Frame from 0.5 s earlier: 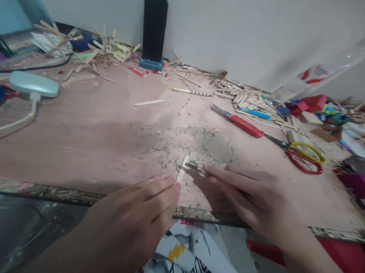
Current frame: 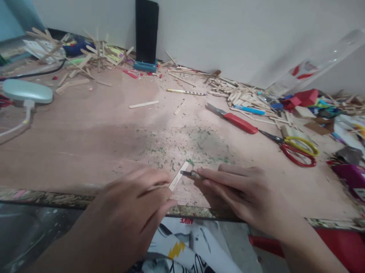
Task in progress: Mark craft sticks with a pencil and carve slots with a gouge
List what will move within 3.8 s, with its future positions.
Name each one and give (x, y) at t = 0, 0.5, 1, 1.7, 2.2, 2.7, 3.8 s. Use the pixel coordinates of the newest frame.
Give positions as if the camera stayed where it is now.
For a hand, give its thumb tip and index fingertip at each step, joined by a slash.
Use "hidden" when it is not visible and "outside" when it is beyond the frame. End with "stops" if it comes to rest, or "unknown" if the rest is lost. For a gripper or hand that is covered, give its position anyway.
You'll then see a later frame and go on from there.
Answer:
wooden craft stick: (177, 178) (176, 189) (176, 183) stops
small carving gouge: (197, 176) (202, 183) (192, 182) (191, 178) (189, 176) (186, 177) (189, 178)
left hand: (170, 195)/(173, 195) (150, 173)/(166, 172) (173, 214)/(180, 192) (154, 212)/(184, 192) (157, 212)/(183, 191) (162, 213)/(183, 195) (163, 213)/(184, 192)
right hand: (207, 181)/(193, 173) (215, 189)/(199, 178) (207, 192)/(188, 179) (206, 186)/(184, 176) (205, 182)/(197, 185) (196, 180)/(206, 194) (204, 185)/(188, 180)

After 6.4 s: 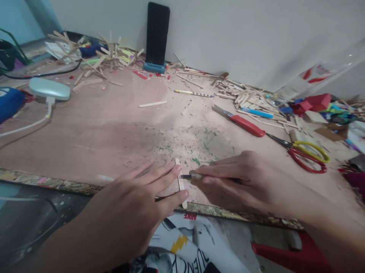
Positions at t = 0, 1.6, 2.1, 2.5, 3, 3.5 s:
wooden craft stick: (181, 182) hidden hidden (196, 173) (193, 170) (188, 169)
small carving gouge: (196, 177) hidden hidden hidden (210, 180) (203, 176)

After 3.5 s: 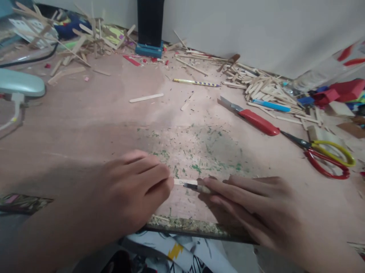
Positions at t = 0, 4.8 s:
left hand: (166, 190)/(168, 189) (166, 221)/(188, 209)

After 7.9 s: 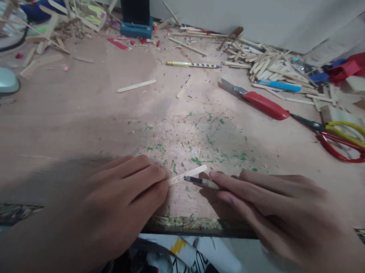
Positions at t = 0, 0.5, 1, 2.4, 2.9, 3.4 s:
wooden craft stick: (182, 177) (178, 178) (175, 179) stops
small carving gouge: (208, 184) (201, 182) (200, 180) (200, 177) (199, 178) (196, 177)
left hand: (160, 194)/(167, 194) (162, 191)/(168, 188) (165, 189)/(155, 201) (157, 191)/(163, 193) (157, 192)/(162, 191) (158, 189)/(158, 197)
right hand: (227, 191)/(206, 177) (215, 190)/(193, 175) (213, 187)/(189, 172) (210, 183)/(191, 173) (213, 187)/(191, 169) (209, 185)/(192, 175)

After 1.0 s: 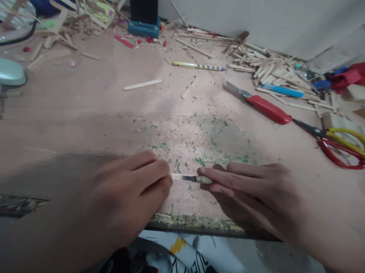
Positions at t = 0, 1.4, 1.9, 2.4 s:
left hand: (171, 187)/(159, 199) (162, 189)/(167, 192) (162, 190)/(166, 189) (164, 187)/(162, 195)

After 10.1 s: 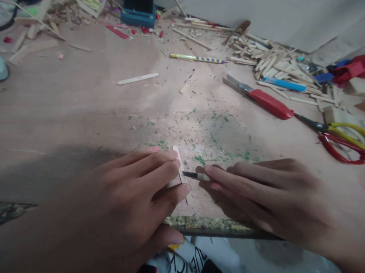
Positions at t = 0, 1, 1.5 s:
wooden craft stick: (182, 173) (181, 173) (188, 181)
left hand: (181, 217)/(183, 199) (178, 216)/(183, 199) (170, 199)/(178, 187)
right hand: (215, 189)/(203, 170) (210, 183)/(204, 169) (216, 186)/(209, 170)

